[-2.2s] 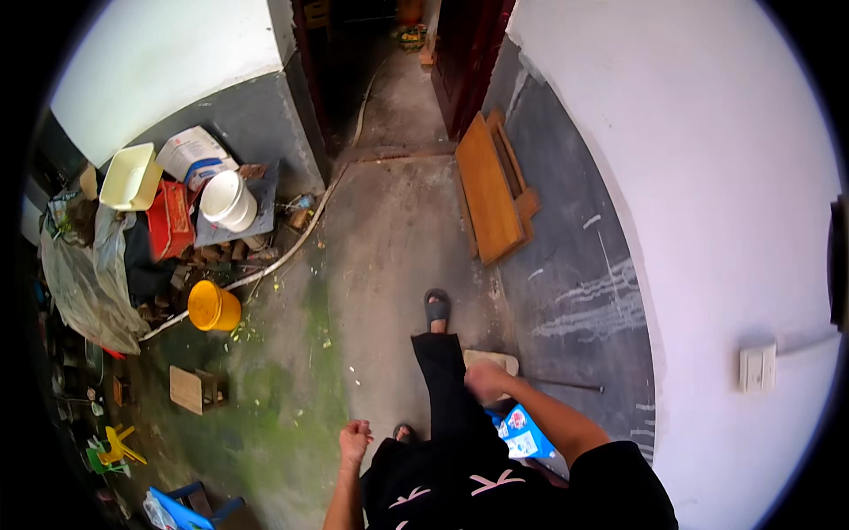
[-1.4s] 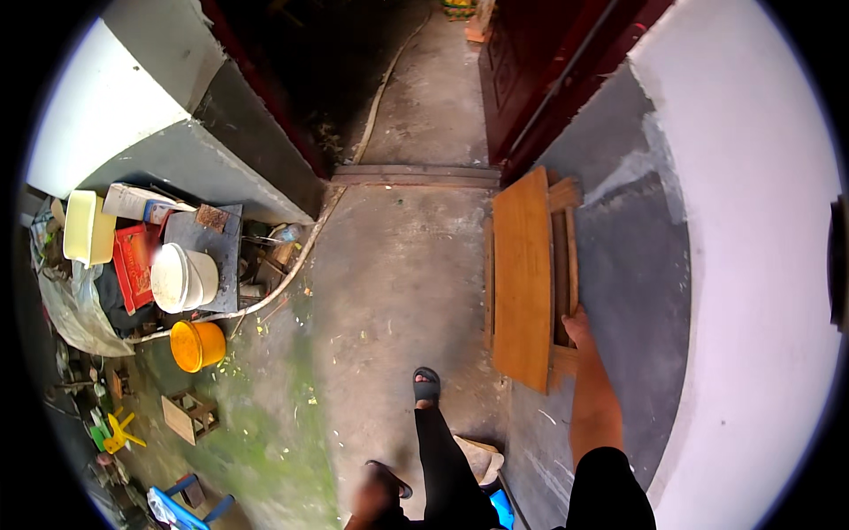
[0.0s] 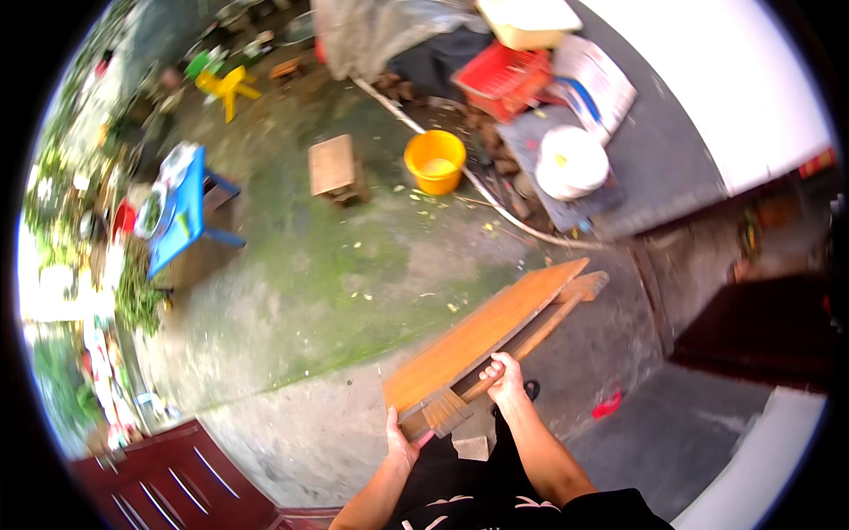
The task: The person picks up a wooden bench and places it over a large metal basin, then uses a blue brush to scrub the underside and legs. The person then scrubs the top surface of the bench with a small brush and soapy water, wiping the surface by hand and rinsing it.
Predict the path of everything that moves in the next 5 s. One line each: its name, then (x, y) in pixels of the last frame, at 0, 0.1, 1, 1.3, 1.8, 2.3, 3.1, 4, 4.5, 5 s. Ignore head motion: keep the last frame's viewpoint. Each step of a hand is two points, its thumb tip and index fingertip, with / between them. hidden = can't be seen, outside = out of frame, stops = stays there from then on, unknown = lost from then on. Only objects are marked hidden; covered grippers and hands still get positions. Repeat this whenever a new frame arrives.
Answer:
folding wooden bench: (488, 342) (440, 345) (236, 232) (218, 196) (210, 132) (217, 86) (231, 51) (254, 19) (249, 26) (255, 38)
left hand: (393, 405)/(405, 409) (380, 417)/(392, 418) (282, 354)/(302, 351) (245, 304)/(266, 306) (211, 215)/(225, 217) (210, 155)/(223, 158) (222, 104)/(231, 106) (244, 57)/(253, 57) (252, 57)/(258, 57) (258, 63)/(267, 64)
right hand: (493, 352)/(501, 360) (464, 351)/(472, 357) (264, 252)/(268, 248) (243, 212)/(246, 207) (233, 147)/(237, 142) (229, 98)/(232, 94) (237, 61)/(239, 59) (258, 25)/(261, 23) (255, 29)/(258, 26) (262, 38)/(264, 37)

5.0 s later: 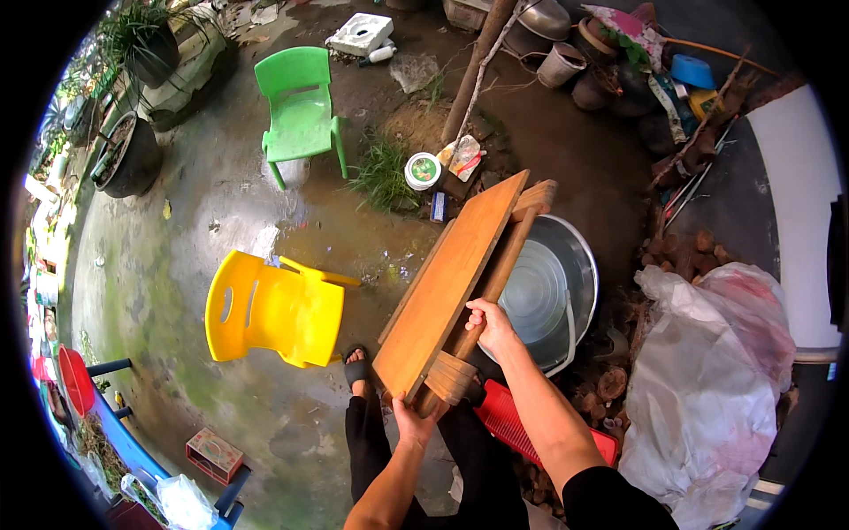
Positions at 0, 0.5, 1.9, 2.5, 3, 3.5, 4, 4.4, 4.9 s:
folding wooden bench: (458, 285) (470, 295) (462, 312) (462, 312) (462, 312) (462, 312) (462, 312) (455, 311) (463, 285)
small low brown wooden stool: (409, 403) (409, 403) hidden (409, 430) hidden hidden hidden hidden hidden
left hand: (399, 390)/(413, 386) (416, 412)/(425, 418) (416, 439)/(419, 431) (419, 439)/(422, 435) (417, 433)/(417, 431) (435, 415)/(430, 411) (395, 426)/(391, 423) (381, 302)/(378, 305) (427, 231)/(422, 233)
right hand: (469, 302)/(475, 303) (480, 323)/(482, 325) (494, 443)/(501, 431) (502, 434)/(515, 422) (506, 414)/(521, 405) (505, 417)/(515, 406) (485, 402)/(496, 389) (474, 402)/(478, 380) (468, 423)/(475, 407)

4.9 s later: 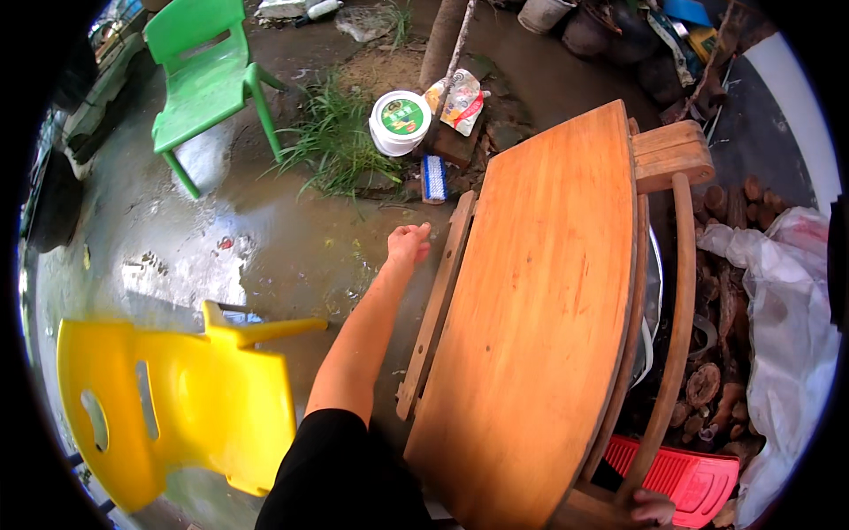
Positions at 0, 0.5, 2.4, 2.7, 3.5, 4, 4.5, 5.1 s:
folding wooden bench: (537, 311) (551, 293) (598, 333) (599, 350) (612, 344) (615, 347) (604, 363) (612, 325)
blue-bristled scrub brush: (432, 179) (433, 176) (562, 349) (638, 332) (639, 261) (635, 235) (643, 311) (569, 321)
left hand: (427, 222)/(418, 228) (434, 184)/(429, 196) (613, 514)/(615, 510) (617, 504)/(626, 501) (611, 502)/(618, 501) (606, 507)/(617, 506) (603, 511)/(611, 508) (598, 524)/(603, 519)
right hand: outside outside (551, 337)/(561, 326) (632, 327)/(611, 289) (627, 266)/(633, 220) (617, 249)/(627, 203) (606, 326)/(619, 270) (567, 306)/(551, 306)

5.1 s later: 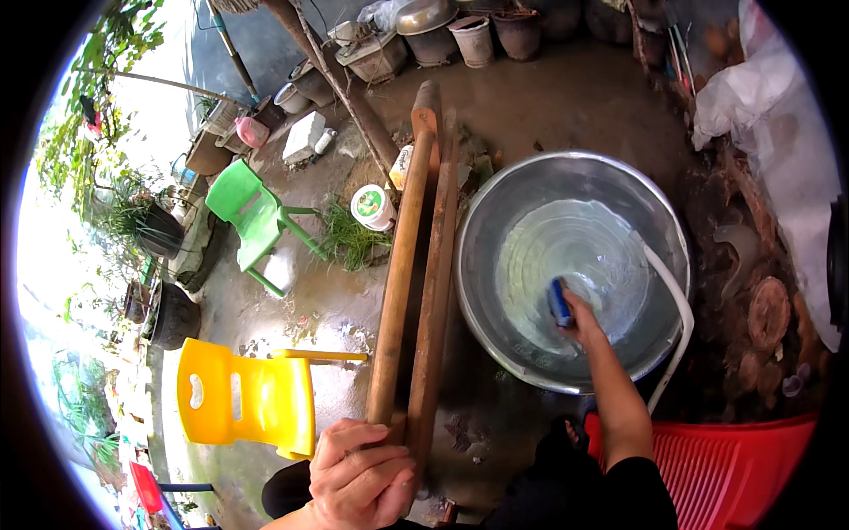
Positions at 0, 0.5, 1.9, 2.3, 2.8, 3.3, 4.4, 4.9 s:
folding wooden bench: (418, 272) (413, 281) (404, 313) (371, 343) (366, 382) (431, 314) (420, 329) (419, 346)
blue-bristled scrub brush: (561, 302) (443, 239) (452, 299) (423, 195) (300, 276) (404, 354) (426, 267) (423, 292)
left hand: (407, 468)/(411, 463) (411, 463)/(414, 460) (412, 443)/(416, 443) (446, 431)/(441, 429) (305, 252)/(343, 248) (416, 376)/(395, 315) (421, 270)/(425, 237) (418, 296)/(419, 259)
right hand: (568, 291)/(562, 297) (452, 245)/(448, 206) (466, 310)/(458, 258) (433, 208)/(432, 170) (316, 307)/(305, 264) (436, 257)/(472, 223) (431, 280)/(463, 237) (433, 268)/(461, 229)

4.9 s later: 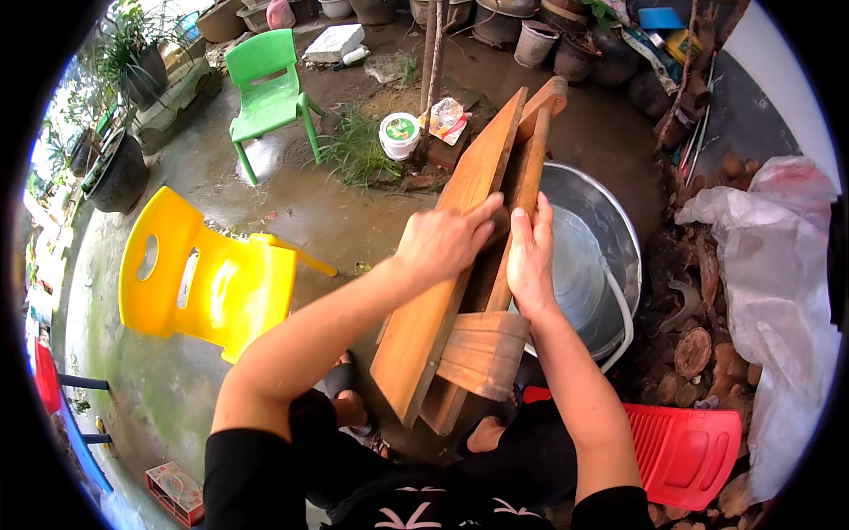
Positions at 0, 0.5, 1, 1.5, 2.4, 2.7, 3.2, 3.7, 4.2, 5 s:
folding wooden bench: (458, 272) (452, 275) (466, 260) (477, 265) (403, 244) (398, 236) (390, 239) (376, 236) (393, 241) (471, 263)
blue-bristled scrub brush: (488, 225) (484, 209) (434, 358) (459, 360) (302, 393) (392, 216) (367, 239) (318, 248) (357, 251) (441, 355)
left hand: (486, 227)/(493, 198) (483, 215)/(489, 186) (435, 373)/(434, 332) (450, 373)/(444, 336) (326, 392)/(282, 336) (396, 254)/(370, 183) (376, 286)/(368, 205) (334, 287)/(308, 220) (379, 250)/(354, 183) (455, 361)/(438, 343)
right hand: (521, 209)/(534, 191) (516, 204)/(529, 188) (529, 200)/(539, 185) (559, 228)/(541, 230) (411, 163)/(405, 176) (410, 163)/(400, 170) (385, 161)/(370, 172) (339, 162)/(341, 175) (385, 161)/(381, 172) (559, 260)/(559, 240)

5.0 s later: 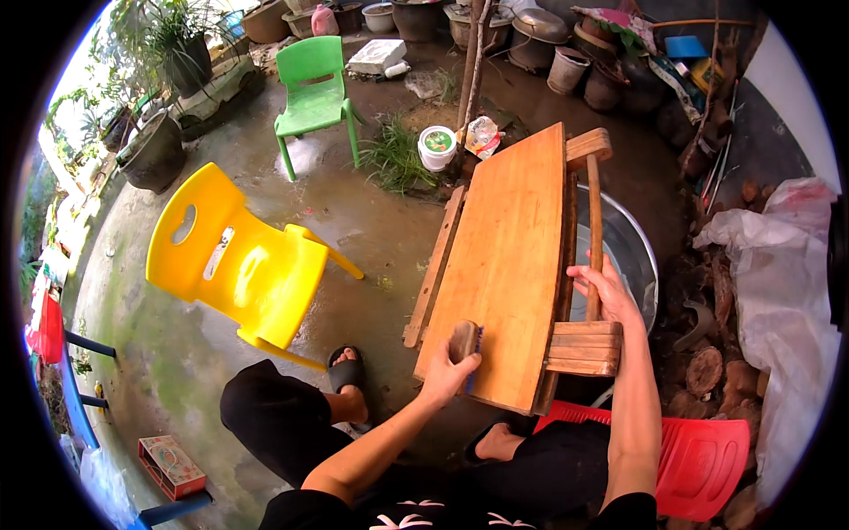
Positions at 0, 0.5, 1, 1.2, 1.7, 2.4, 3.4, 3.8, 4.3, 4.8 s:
folding wooden bench: (501, 265) (489, 272) (461, 267) stops
blue-bristled scrub brush: (466, 350) (487, 373) (474, 346) (467, 318) (508, 325) (460, 251) (412, 194) (510, 185) (420, 197) (422, 241)
left hand: (479, 355)/(464, 339) (493, 390)/(468, 356) (477, 362)/(459, 328) (471, 333)/(455, 301) (504, 333)/(502, 296) (464, 263)/(456, 242) (428, 196)/(421, 188) (506, 190)/(502, 176) (430, 200)/(417, 191) (426, 255)/(422, 232)
right hand: (583, 267)/(585, 250) (569, 289)/(584, 281) (551, 259)/(545, 278) (580, 288)/(577, 294) (549, 267)/(538, 269) (520, 289)/(525, 260) (502, 285)/(515, 254) (505, 290)/(518, 259) (500, 290)/(516, 259) (505, 285)/(510, 257)

